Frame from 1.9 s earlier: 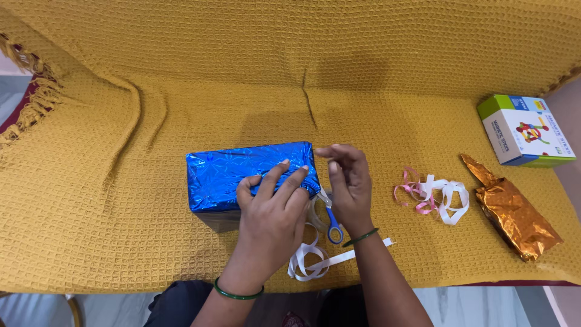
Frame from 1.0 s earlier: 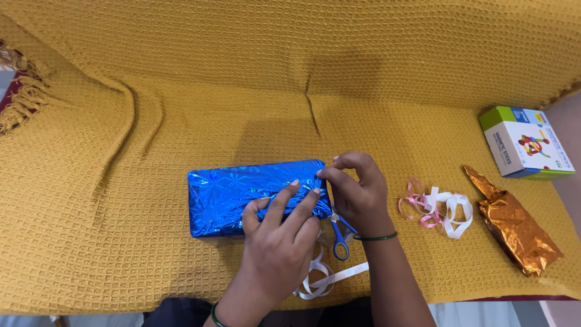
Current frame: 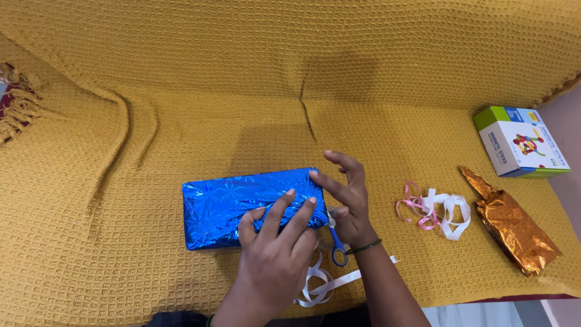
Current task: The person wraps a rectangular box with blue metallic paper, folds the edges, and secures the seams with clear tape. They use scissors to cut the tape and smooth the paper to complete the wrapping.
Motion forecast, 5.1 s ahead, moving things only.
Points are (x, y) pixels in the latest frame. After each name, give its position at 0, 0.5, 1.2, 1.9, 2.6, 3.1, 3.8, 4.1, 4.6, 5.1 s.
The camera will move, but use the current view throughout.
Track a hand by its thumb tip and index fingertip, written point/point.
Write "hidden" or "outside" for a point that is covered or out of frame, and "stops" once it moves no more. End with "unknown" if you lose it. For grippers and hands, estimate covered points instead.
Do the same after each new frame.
box wrapped in blue metallic paper: (251, 208) (250, 207) (248, 206) (250, 213) (256, 214) (261, 212) (266, 213) (270, 212) stops
left hand: (310, 242)/(310, 239) (307, 242)/(304, 243) (317, 237)/(306, 236) (316, 249)/(303, 252) (320, 245)/(307, 253) (322, 247)/(307, 257) (325, 252)/(312, 257) (326, 249)/(314, 256) (327, 259)/(318, 260) (323, 260)/(312, 260)
right hand: (339, 209)/(312, 172) (348, 197)/(318, 168) (329, 237)/(329, 232) (339, 220)/(342, 216) (334, 205)/(334, 207) (332, 207)/(337, 207) (331, 208)/(339, 209) (333, 208)/(344, 208) (338, 211)/(359, 208) (349, 198)/(350, 208)

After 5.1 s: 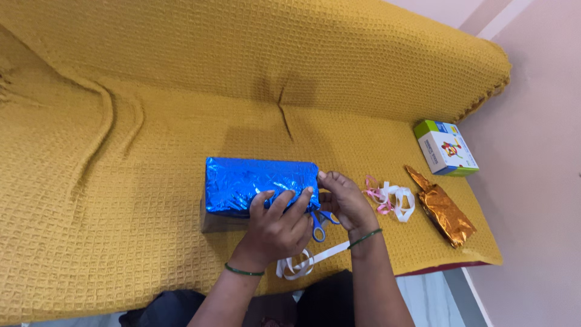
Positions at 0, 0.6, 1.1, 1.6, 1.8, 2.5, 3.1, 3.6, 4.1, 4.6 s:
box wrapped in blue metallic paper: (261, 189) (262, 179) (250, 180) (257, 176) (254, 176) (258, 183) (268, 187) (267, 180) (243, 171) (230, 170)
left hand: (310, 217)/(301, 218) (309, 212)/(295, 216) (177, 171)/(173, 155) (228, 178)/(192, 137) (230, 181)/(194, 137) (218, 191)/(205, 143) (236, 208)/(224, 153) (249, 213)/(204, 146) (222, 201)/(179, 146) (198, 186)/(142, 180)
right hand: (324, 175)/(324, 183) (340, 171)/(320, 163) (309, 216)/(320, 151) (295, 196)/(327, 141) (272, 218)/(297, 167) (271, 215)/(285, 175) (234, 239)/(238, 201) (259, 231)/(270, 202) (297, 192)/(301, 153) (308, 176)/(301, 162)

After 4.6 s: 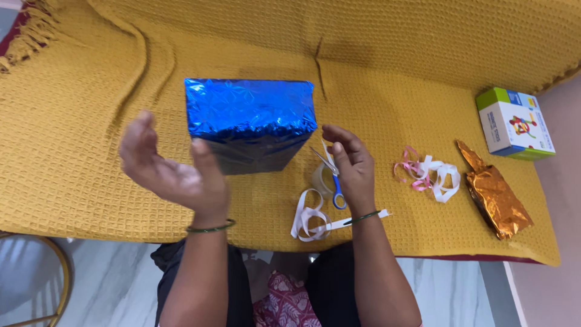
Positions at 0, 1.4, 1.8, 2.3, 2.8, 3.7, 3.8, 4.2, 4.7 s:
blue-handled scissors: (335, 176) (351, 175) (358, 170) (356, 178) (367, 186) (373, 210) stops
roll of clear tape: (326, 180) (323, 186) (321, 188) (326, 178) (326, 181) (359, 174) (358, 182) (367, 182) (367, 182)
left hand: (211, 137)/(152, 121) (311, 178)/(306, 174) (312, 175)/(310, 170) (332, 170)/(324, 152) (334, 187)/(328, 177) (369, 210)/(352, 177) (369, 217)/(347, 171) (371, 215)/(369, 183) (368, 208)/(365, 175)
right hand: (335, 145)/(330, 130) (347, 183)/(348, 162) (351, 177)/(353, 154) (353, 187)/(347, 170) (363, 190)/(360, 174) (366, 166)/(360, 148) (363, 172)/(358, 153) (373, 163)/(362, 150) (367, 171)/(364, 150)

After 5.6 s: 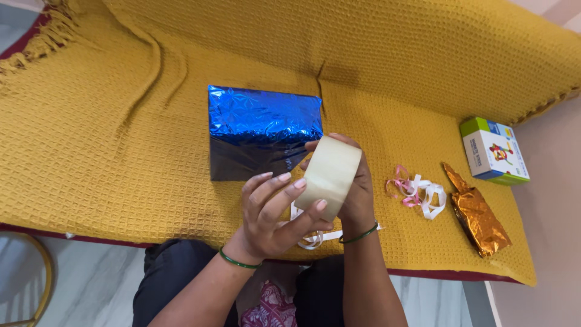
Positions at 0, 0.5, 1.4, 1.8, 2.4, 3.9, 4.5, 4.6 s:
roll of clear tape: (329, 178) (327, 183) (326, 177) (328, 171) (316, 178) (320, 174) stops
left hand: (334, 224)/(322, 202) (325, 226)/(312, 185) (317, 215)/(312, 165) (319, 217)/(317, 180) (310, 211)/(306, 173) (322, 217)/(281, 180) (316, 215)/(284, 166) (316, 215)/(284, 169)
right hand: (335, 168)/(332, 138) (330, 168)/(338, 141) (338, 167)/(347, 143) (339, 165)/(352, 134) (336, 168)/(331, 143) (373, 176)/(335, 130) (369, 175)/(339, 132) (367, 176)/(340, 133)

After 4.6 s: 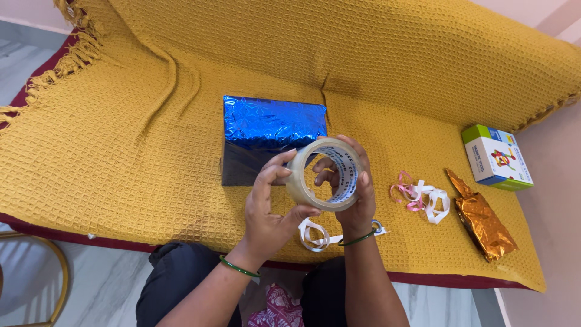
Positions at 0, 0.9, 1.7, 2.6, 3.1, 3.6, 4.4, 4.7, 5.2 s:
roll of clear tape: (324, 174) (324, 177) (323, 189) (316, 202) (308, 202) (308, 176) (306, 189) (310, 173) (318, 153)
left hand: (319, 212)/(288, 169) (280, 172)/(293, 165) (320, 211)/(312, 175) (328, 235)/(320, 207) (317, 226)/(299, 229) (291, 181)/(283, 161) (284, 172)/(283, 171) (287, 169)/(289, 159) (285, 174)/(289, 157)
right hand: (365, 175)/(340, 137) (323, 176)/(349, 139) (327, 173)/(335, 155) (311, 191)/(311, 174) (305, 189)/(303, 174) (318, 186)/(328, 149) (326, 206)/(324, 146) (319, 200)/(337, 141) (330, 181)/(351, 134)

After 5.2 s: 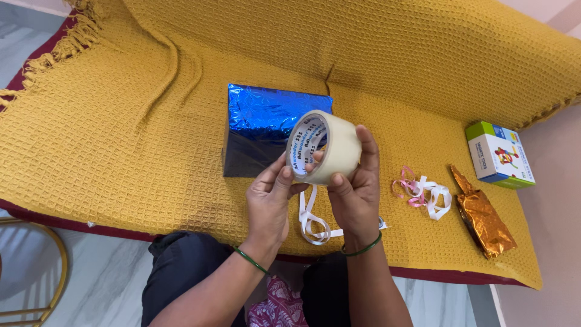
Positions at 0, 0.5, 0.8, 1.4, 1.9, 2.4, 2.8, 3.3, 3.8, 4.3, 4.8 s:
roll of clear tape: (323, 148) (321, 164) (320, 175) (327, 186) (327, 181) (341, 192) (335, 201) (339, 183) (329, 188) (342, 195) (333, 175)
left hand: (289, 169)/(292, 152) (324, 208)/(292, 135) (339, 224)/(313, 160) (330, 217)/(317, 164) (326, 196)/(308, 157) (344, 235)/(344, 192) (334, 237)/(336, 174) (316, 201)/(336, 184) (316, 197)/(336, 176) (332, 214)/(335, 199) (318, 197)/(326, 173)
right hand: (335, 177)/(358, 130) (363, 156)/(336, 145) (350, 158)/(330, 140) (341, 167)/(323, 148) (344, 160)/(327, 141) (358, 175)/(365, 167) (344, 182)/(353, 152) (340, 167)/(350, 151) (334, 171)/(363, 164) (348, 170)/(350, 151) (339, 182)/(354, 151)

